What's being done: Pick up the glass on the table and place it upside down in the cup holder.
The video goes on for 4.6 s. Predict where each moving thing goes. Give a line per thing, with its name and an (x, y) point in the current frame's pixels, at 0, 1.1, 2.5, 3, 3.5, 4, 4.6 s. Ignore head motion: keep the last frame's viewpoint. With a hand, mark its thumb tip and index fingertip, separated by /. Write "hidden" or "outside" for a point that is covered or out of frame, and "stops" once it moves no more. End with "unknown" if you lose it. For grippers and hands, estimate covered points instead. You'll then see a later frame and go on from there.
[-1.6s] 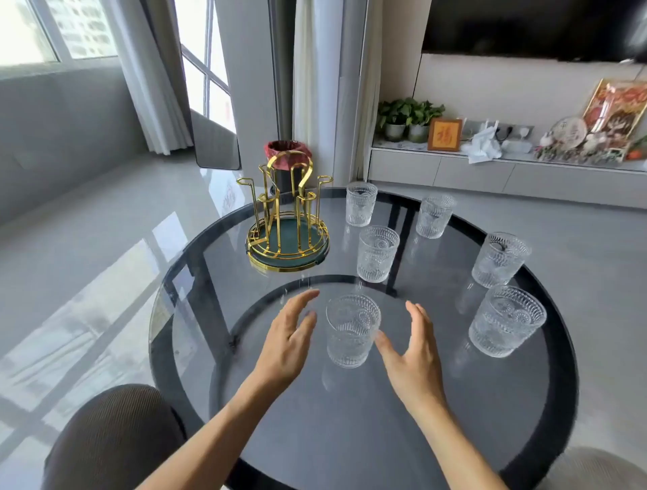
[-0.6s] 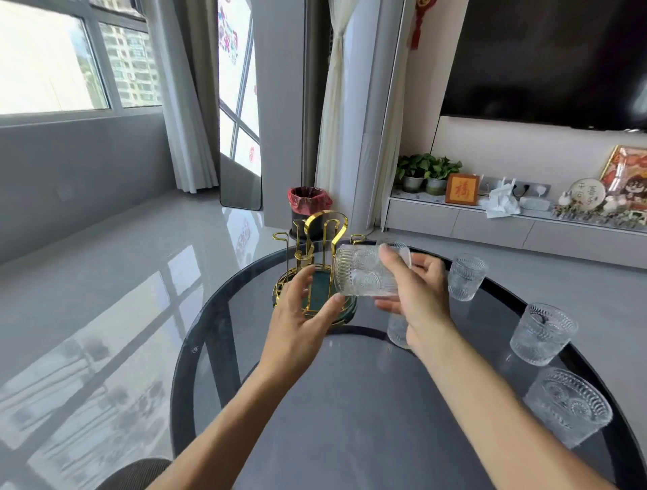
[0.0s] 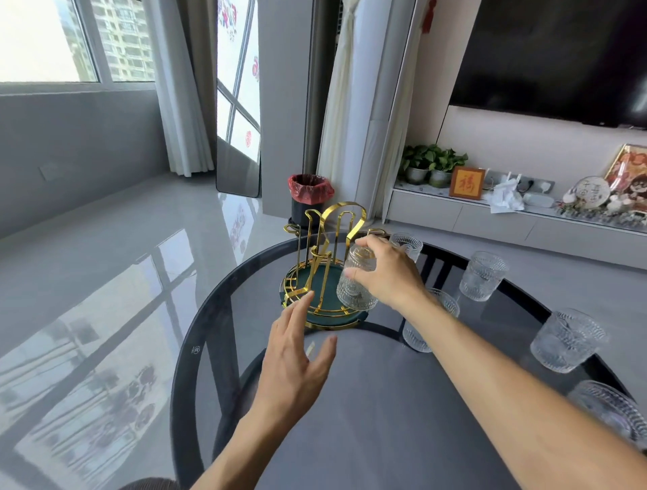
clear ribbed glass: (430, 321) (430, 321) (387, 231) (380, 248) stops
clear ribbed glass: (610, 412) (610, 412) (610, 412) (610, 412) (610, 412) (604, 418) (486, 339)
left hand: (334, 335)/(314, 290) (471, 323)/(429, 280) (345, 221)/(343, 196) (353, 228)/(344, 196) (500, 354)/(481, 294) (640, 463)/(591, 371) (529, 369)/(483, 300)
right hand: (345, 269)/(355, 245) (476, 385)/(481, 364) (373, 231)/(384, 209) (387, 257)/(384, 222) (577, 354)/(570, 336) (642, 414)/(609, 400) (516, 347)/(475, 338)

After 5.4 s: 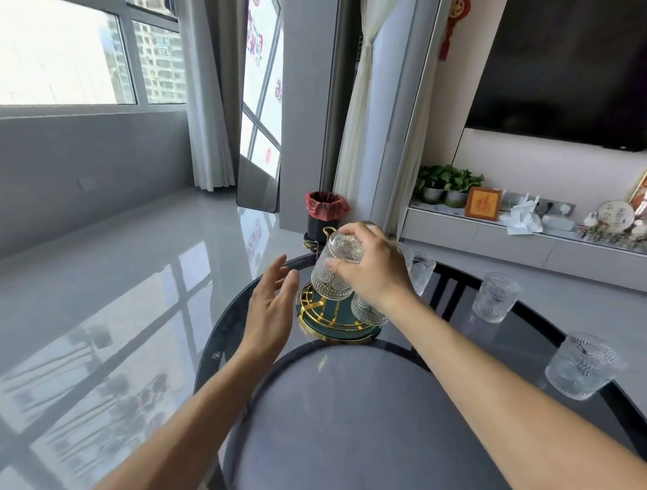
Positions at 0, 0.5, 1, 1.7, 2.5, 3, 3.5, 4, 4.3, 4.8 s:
clear ribbed glass: (337, 267) (331, 293) (337, 293) stops
clear ribbed glass: (582, 366) (582, 366) (582, 366) (582, 366) (539, 367) (467, 259) (377, 196) (362, 246) stops
left hand: (294, 272)/(289, 253) (301, 281)/(298, 265) (382, 293)/(376, 263) (595, 380)/(568, 321) (583, 372)/(527, 324) (380, 255)/(372, 233) (370, 255)/(351, 220) (369, 256)/(351, 220) (372, 254)/(352, 220) (471, 343)/(467, 296)
right hand: (326, 260)/(338, 234) (326, 289)/(329, 259) (405, 320)/(413, 282) (612, 397)/(609, 388) (573, 372)/(533, 363) (492, 243)/(479, 253) (368, 190)/(390, 175) (357, 224)/(363, 232) (374, 215)/(378, 238) (497, 310)/(494, 309)

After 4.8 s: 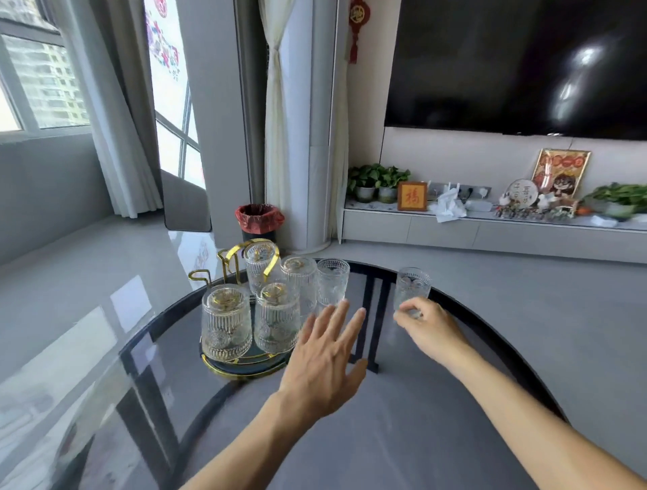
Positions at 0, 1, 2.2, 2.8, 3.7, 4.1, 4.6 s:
clear ribbed glass: (411, 291) (409, 290) (262, 286) (208, 212) (215, 272) (224, 267) (224, 267)
left hand: (367, 354)/(360, 304) (386, 365)/(368, 333) (245, 276)/(244, 263) (178, 303)/(166, 284) (186, 301)/(181, 281) (204, 327)/(179, 286) (353, 405)/(328, 351)
right hand: (397, 311)/(396, 309) (393, 301)/(422, 287) (261, 320)/(281, 277) (188, 202)/(224, 183) (207, 263)/(213, 252) (268, 260)/(274, 250) (357, 330)/(376, 299)

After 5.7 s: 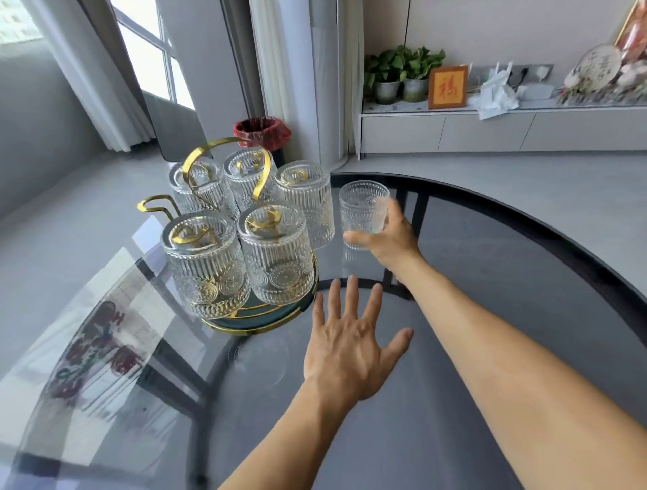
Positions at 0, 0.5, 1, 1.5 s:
clear ribbed glass: (363, 213) (422, 294) (184, 191) (82, 168)
left hand: (406, 329)/(375, 280) (382, 382)/(371, 345) (198, 397)/(160, 339) (156, 308)/(72, 264)
right hand: (346, 235)/(372, 207) (403, 321)/(423, 273) (105, 267)/(206, 144) (2, 175)/(71, 85)

